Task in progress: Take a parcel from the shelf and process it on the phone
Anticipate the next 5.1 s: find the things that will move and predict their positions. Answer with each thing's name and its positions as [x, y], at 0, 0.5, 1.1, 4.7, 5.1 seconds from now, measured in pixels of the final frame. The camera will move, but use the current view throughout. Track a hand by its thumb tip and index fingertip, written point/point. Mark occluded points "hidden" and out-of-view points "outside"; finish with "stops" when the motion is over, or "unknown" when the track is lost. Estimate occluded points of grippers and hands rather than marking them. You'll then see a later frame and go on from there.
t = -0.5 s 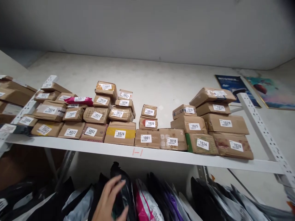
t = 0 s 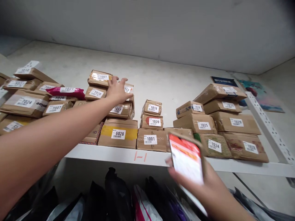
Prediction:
smartphone: [186, 160] [135, 86] [129, 91] hidden hidden
long flat cardboard parcel labeled 1014: [130, 100] [130, 100] [124, 96] hidden hidden
small cardboard box labeled 4003: [127, 90] [127, 87] [123, 68] hidden hidden
left hand: [134, 95]/[128, 81] [133, 80]/[128, 74] [126, 67]/[119, 58] unknown
right hand: [161, 151]/[162, 139] [133, 99]/[135, 89] [133, 101]/[130, 89] unknown

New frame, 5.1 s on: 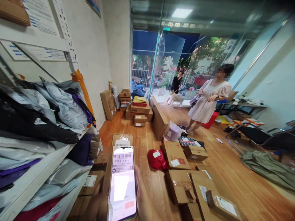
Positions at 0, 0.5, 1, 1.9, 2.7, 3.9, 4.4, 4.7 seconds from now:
smartphone: [123, 184] [122, 184] [129, 188] [161, 154] [180, 120] [176, 106] [177, 108] [178, 109]
long flat cardboard parcel labeled 1014: hidden hidden hidden [149, 128] [176, 100] [191, 75] stops
right hand: [139, 168]/[125, 163] [138, 169]/[125, 164] [135, 167]/[131, 165] [171, 145]/[161, 147] [188, 115]/[184, 118] [172, 103]/[183, 109] [176, 105]/[183, 108] [176, 108]/[183, 108]

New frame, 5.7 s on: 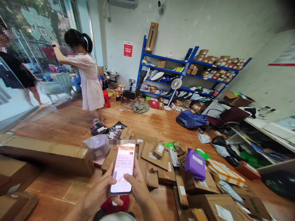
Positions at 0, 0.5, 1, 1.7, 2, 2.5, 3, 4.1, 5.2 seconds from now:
smartphone: [123, 169] [121, 170] [122, 173] [121, 172] [118, 171] [119, 171] [119, 171] [118, 172] [117, 175]
left hand: [118, 178]/[115, 159] [115, 186]/[113, 161] [113, 190]/[113, 164] [114, 188]/[113, 163] [111, 184]/[110, 161] [112, 188]/[112, 162] [112, 188]/[112, 163] [111, 192]/[109, 163] [111, 187]/[110, 163]
right hand: [124, 175]/[130, 156] [117, 188]/[128, 157] [126, 158]/[130, 150] [128, 160]/[127, 152] [125, 178]/[121, 162] [129, 156]/[124, 161] [126, 159]/[122, 158] [124, 181]/[119, 165] [116, 184]/[118, 167]

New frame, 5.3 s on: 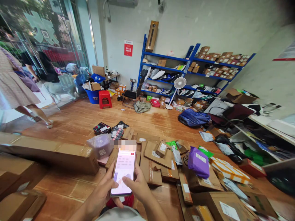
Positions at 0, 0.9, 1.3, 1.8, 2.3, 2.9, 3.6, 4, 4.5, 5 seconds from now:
left hand: [120, 182]/[117, 160] [122, 175]/[114, 159] [120, 190]/[115, 163] [120, 188]/[115, 161] [117, 188]/[114, 161] [118, 185]/[115, 159] stops
right hand: [123, 178]/[124, 164] [127, 176]/[125, 161] [137, 154]/[127, 160] [130, 156]/[126, 157] [130, 177]/[123, 162] [127, 177]/[124, 162] [127, 169]/[124, 160] [137, 154]/[128, 157] [135, 159]/[130, 166] [129, 159]/[124, 159]

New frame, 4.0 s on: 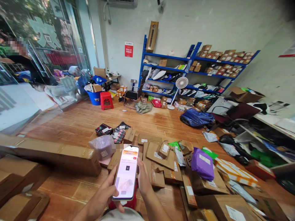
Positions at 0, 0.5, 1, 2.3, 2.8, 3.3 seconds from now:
smartphone: [126, 173] [125, 174] [125, 173] [170, 177] [191, 194] outside
left hand: [118, 192]/[118, 163] [118, 189]/[117, 162] [119, 190]/[116, 162] [169, 189]/[156, 166] [188, 206]/[176, 174] outside/[195, 219]
right hand: [139, 157]/[130, 160] [136, 162]/[131, 169] [131, 163]/[125, 162] [177, 169]/[169, 166] [209, 193]/[191, 180] outside

